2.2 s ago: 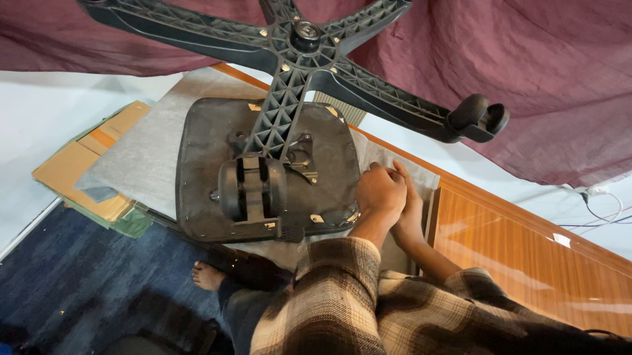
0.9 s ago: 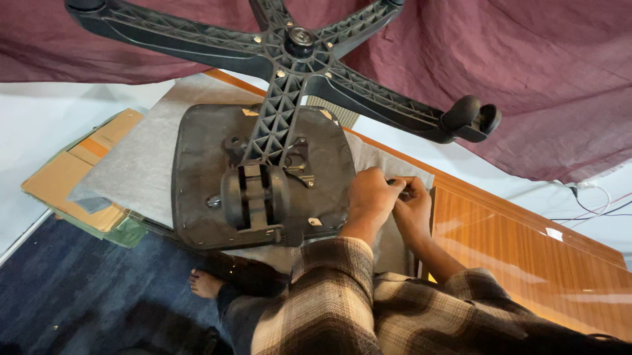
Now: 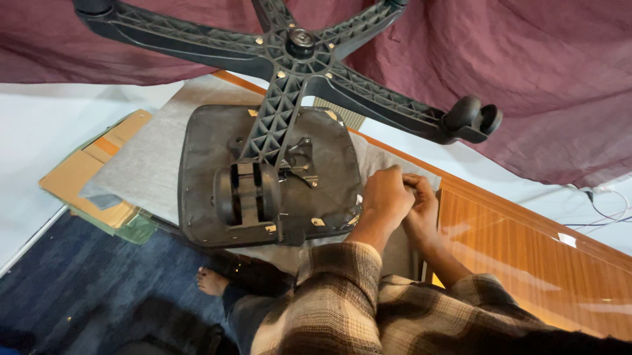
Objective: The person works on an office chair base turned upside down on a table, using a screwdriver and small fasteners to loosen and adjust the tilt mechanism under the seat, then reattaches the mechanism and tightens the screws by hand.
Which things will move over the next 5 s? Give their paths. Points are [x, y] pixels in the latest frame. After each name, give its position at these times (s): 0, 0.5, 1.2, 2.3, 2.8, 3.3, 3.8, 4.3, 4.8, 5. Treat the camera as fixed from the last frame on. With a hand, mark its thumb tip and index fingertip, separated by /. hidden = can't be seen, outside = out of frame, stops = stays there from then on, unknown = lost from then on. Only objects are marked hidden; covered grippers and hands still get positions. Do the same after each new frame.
stubby black screwdriver: [409, 189] [407, 178] [406, 162] hidden hidden hidden hidden hidden [409, 195] hidden
left hand: [402, 184]/[398, 178] [401, 178]/[391, 174] [403, 189]/[379, 162] [402, 183]/[391, 178] [406, 181]/[394, 171] [404, 179]/[392, 171] [404, 186]/[393, 178] [401, 187]/[387, 179] [402, 187]/[394, 180] [404, 186]/[397, 178]

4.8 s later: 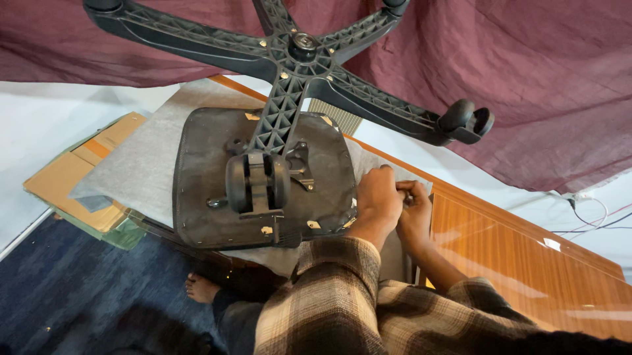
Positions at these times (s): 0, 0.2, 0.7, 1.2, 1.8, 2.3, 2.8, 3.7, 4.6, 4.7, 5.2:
black five-star chair base with casters: [303, 51] [303, 51] [303, 51] [303, 51] [303, 51] [303, 51] [303, 51] [304, 79] [319, 12] [320, 19] [320, 19]
stubby black screwdriver: [405, 196] hidden hidden hidden hidden hidden hidden [365, 203] [269, 171] [261, 174] [250, 185]
left hand: [398, 189]/[390, 182] [400, 188]/[393, 180] [397, 189]/[388, 180] [394, 184]/[391, 179] [384, 200]/[382, 193] [320, 184]/[311, 171] [313, 210]/[304, 196] [302, 153]/[243, 144] [181, 77]/[170, 62] [195, 118]/[187, 101] [203, 205]/[206, 199]
right hand: [386, 195]/[394, 183] [387, 196]/[395, 183] [385, 200]/[394, 185] [383, 197]/[390, 184] [382, 207]/[393, 182] [352, 212]/[357, 209] [344, 206]/[345, 207] [357, 195]/[362, 190] [263, 171]/[273, 156] [254, 176]/[266, 160] [246, 185]/[260, 171]

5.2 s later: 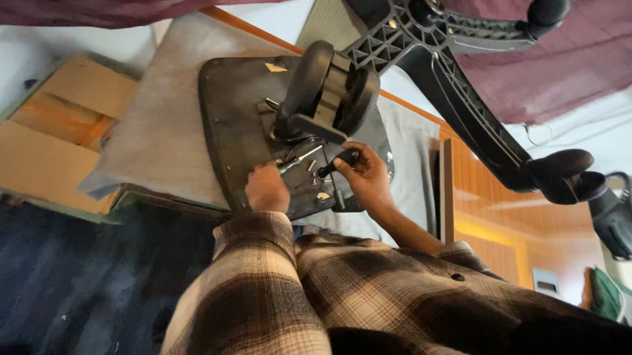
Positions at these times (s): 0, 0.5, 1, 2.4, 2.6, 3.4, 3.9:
stubby black screwdriver: [340, 162] hidden hidden [297, 120] stops
long screwdriver with black handle: [290, 165] [259, 181] [250, 147] [238, 144] stops
left hand: [276, 178]/[275, 172] [236, 210]/[231, 194] [253, 182]/[246, 179] [319, 122]/[308, 117] [317, 121]/[306, 118] stops
right hand: [338, 163]/[344, 148] [337, 157]/[342, 144] [325, 148]/[328, 136] [309, 134]/[309, 121] [307, 135]/[306, 120] [311, 133]/[310, 123] [312, 134]/[311, 123]

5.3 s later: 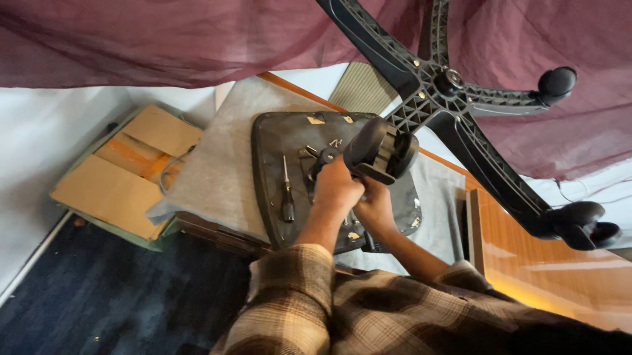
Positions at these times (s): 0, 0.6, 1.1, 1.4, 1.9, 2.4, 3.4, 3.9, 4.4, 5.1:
left hand: [357, 179]/[355, 163] [374, 165]/[356, 164] [371, 165]/[361, 165] [374, 162]/[363, 165] [372, 168]/[366, 165] [367, 162]/[358, 169] [373, 164]/[361, 166] [365, 155]/[359, 161] [371, 161]/[358, 166] [360, 165]/[363, 172]
right hand: [347, 191]/[347, 177] [355, 177]/[354, 166] [353, 183]/[354, 175] [351, 184]/[352, 175] [356, 185]/[359, 174] [351, 186]/[353, 176] [351, 188]/[354, 177] [347, 192]/[347, 183] [351, 180]/[352, 174] [350, 193]/[353, 177]

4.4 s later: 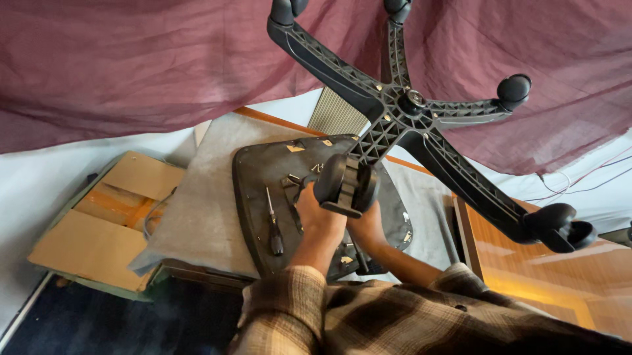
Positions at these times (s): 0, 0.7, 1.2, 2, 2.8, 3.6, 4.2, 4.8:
left hand: [351, 182]/[340, 189] [342, 187]/[346, 193] [338, 206]/[337, 207] [347, 209]/[344, 206] [346, 202]/[338, 198] [352, 187]/[338, 191] [340, 196]/[328, 201] [345, 196]/[339, 196]
right hand: [335, 203]/[335, 196] [336, 215]/[337, 199] [331, 222]/[332, 206] [339, 221]/[342, 206] [333, 216]/[335, 207] [333, 213]/[336, 201] [327, 216]/[326, 209] [334, 209]/[334, 198]

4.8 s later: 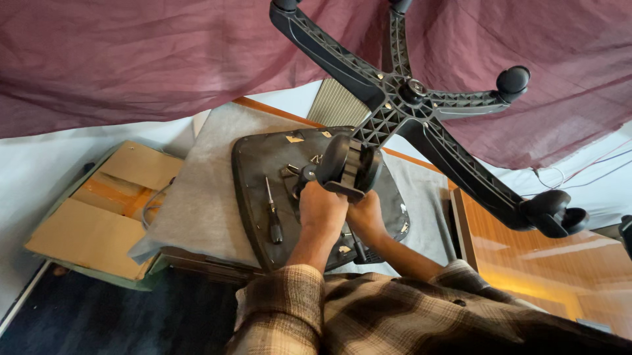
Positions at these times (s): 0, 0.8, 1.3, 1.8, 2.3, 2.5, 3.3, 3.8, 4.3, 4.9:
left hand: [344, 183]/[338, 183] [353, 183]/[339, 187] [351, 192]/[348, 186] [347, 187]/[343, 179] [353, 194]/[350, 183] [357, 197]/[353, 189] [346, 189]/[346, 180] [347, 187]/[345, 178] [351, 181]/[348, 171] [350, 179]/[345, 174]
right hand: [333, 196]/[333, 186] [336, 199]/[339, 184] [338, 202]/[343, 184] [337, 207]/[340, 192] [343, 200]/[349, 187] [349, 196]/[347, 190] [339, 201]/[347, 183] [340, 197]/[344, 182] [340, 193]/[344, 181] [333, 194]/[338, 184]

